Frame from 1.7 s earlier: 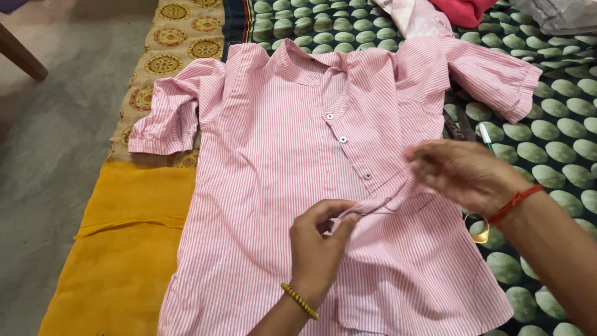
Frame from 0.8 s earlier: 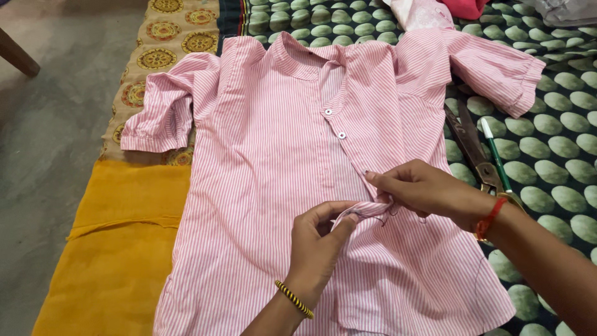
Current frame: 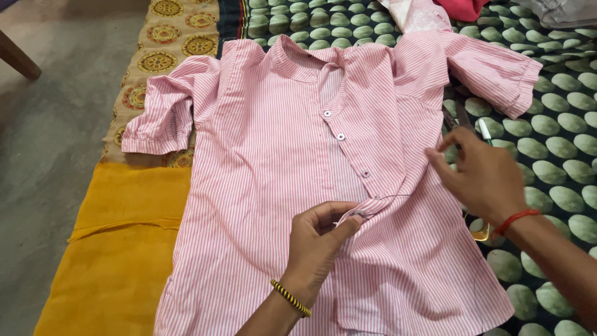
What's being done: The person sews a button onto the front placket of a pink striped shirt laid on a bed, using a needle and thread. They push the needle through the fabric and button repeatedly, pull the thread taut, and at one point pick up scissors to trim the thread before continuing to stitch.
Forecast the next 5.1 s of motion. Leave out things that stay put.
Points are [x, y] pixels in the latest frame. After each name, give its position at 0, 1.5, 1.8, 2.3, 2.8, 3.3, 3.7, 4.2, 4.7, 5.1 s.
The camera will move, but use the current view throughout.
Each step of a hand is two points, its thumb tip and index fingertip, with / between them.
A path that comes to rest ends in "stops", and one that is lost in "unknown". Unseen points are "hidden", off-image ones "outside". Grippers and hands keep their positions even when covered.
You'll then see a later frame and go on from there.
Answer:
needle with dark thread: [431, 157] [422, 174] [456, 151] [369, 197] [376, 201] stops
left hand: [359, 221]/[359, 209] [376, 227]/[378, 219] [374, 215]/[378, 206] [369, 215]/[371, 210] [368, 214]/[373, 212] stops
right hand: [428, 157]/[443, 157] [432, 169]/[437, 176] [458, 140]/[464, 142] [382, 203]/[364, 196] [394, 207]/[378, 197] [398, 206]/[382, 199] [395, 208]/[380, 202] [395, 205]/[379, 193] [396, 208]/[381, 200] [396, 207]/[384, 198]

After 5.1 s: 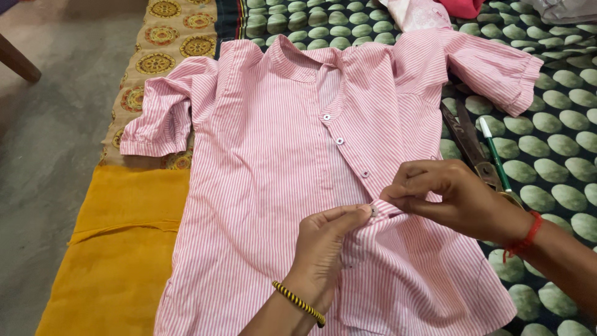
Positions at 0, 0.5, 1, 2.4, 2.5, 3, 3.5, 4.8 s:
left hand: [365, 212]/[372, 211] [368, 206]/[375, 205] [374, 208]/[369, 196] [377, 213]/[376, 197] [376, 209]/[373, 195] [385, 217]/[377, 206] [373, 212]/[380, 212] [364, 205]/[375, 208]

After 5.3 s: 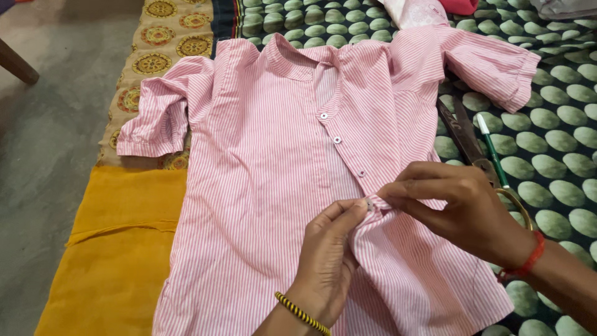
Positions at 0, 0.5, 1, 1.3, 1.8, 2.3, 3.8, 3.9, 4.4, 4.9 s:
needle with dark thread: [377, 196] [376, 195] [365, 198] [359, 188] [392, 153] [361, 187] [401, 164] [366, 181] stops
left hand: [360, 203]/[369, 202] [362, 205]/[373, 203] [361, 199]/[369, 205] [355, 191]/[365, 199] [333, 195]/[334, 203] [339, 193]/[341, 198] [332, 185]/[332, 191] [334, 187]/[332, 193] [338, 187]/[336, 194] [349, 191]/[348, 190]
right hand: [398, 207]/[386, 194] [397, 203]/[385, 189] [376, 210]/[368, 193] [371, 202]/[360, 184] [396, 157]/[396, 152] [366, 199]/[363, 186] [398, 170]/[406, 152] [367, 192]/[373, 171] [371, 188]/[370, 194] [379, 184]/[363, 182]

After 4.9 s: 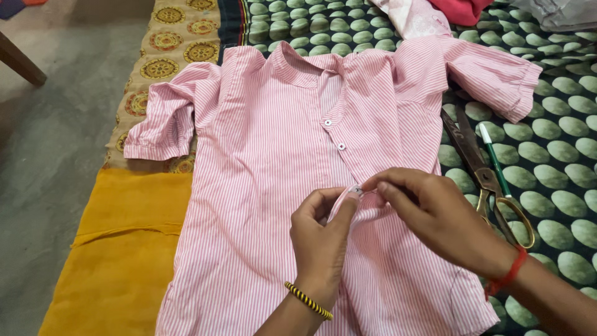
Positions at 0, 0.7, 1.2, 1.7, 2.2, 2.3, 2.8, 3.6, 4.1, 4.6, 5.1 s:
needle with dark thread: [368, 190] [363, 200] [358, 200] [357, 196] [374, 195] [377, 196] [431, 153] [429, 155] [377, 184] [380, 199] [411, 152]
left hand: [352, 198]/[351, 196] [353, 201]/[349, 197] [352, 205]/[348, 199] [353, 199]/[350, 194] [368, 209]/[373, 197] [371, 213]/[378, 203] [357, 218]/[365, 208] [363, 219]/[365, 209] [368, 220]/[372, 212] stops
right hand: [382, 192]/[367, 189] [367, 210]/[369, 197] [364, 215]/[358, 195] [368, 209]/[359, 187] [383, 191]/[374, 200] [386, 188]/[375, 195] [434, 146]/[433, 143] [433, 149]/[432, 160] [383, 180]/[380, 200] [386, 191]/[389, 208] [407, 146]/[433, 174]

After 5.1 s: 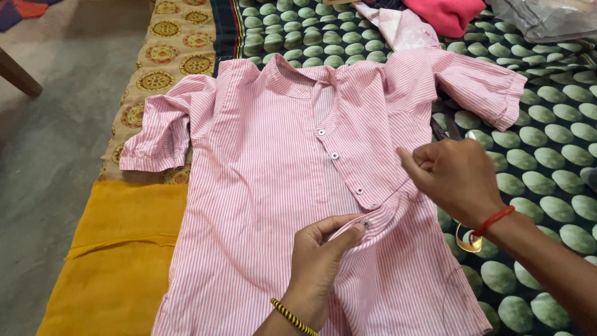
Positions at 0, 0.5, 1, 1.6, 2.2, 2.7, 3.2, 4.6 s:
needle with dark thread: [403, 161] [416, 155] [406, 150] [380, 197] [382, 181] [386, 172] [383, 176] [385, 184]
left hand: [361, 231]/[366, 222] [370, 238]/[371, 229] [373, 243]/[379, 232] [375, 253]/[382, 243] [375, 234]/[377, 225] [383, 228]/[380, 216] [379, 232]/[378, 220] [362, 246]/[358, 251]
right hand: [399, 154]/[425, 181] [415, 150]/[427, 160] [405, 150]/[407, 151] [381, 198]/[402, 222] [381, 183]/[430, 195] [381, 170]/[403, 186] [387, 183]/[395, 188] [375, 262]/[383, 246]

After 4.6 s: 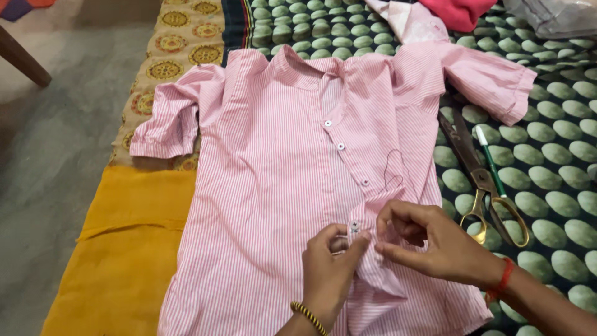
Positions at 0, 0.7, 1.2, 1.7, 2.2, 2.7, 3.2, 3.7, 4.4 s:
needle with dark thread: [392, 175] [392, 175] [392, 175] [392, 175] [356, 199] [373, 215] [378, 214] [380, 212] [378, 208]
left hand: [365, 236]/[361, 241] [352, 199]/[358, 204] [358, 204]/[346, 198] [352, 227]/[346, 228] [362, 240]/[359, 229] [365, 227]/[369, 225] [370, 223]/[374, 225] [369, 223]/[375, 224] [365, 217]/[375, 219]
right hand: [378, 252]/[387, 237] [404, 278]/[412, 265] [386, 279]/[401, 269] [386, 197]/[367, 203] [362, 205]/[358, 197] [382, 220]/[372, 219] [391, 220]/[379, 220] [394, 221]/[381, 220] [390, 218]/[378, 214]

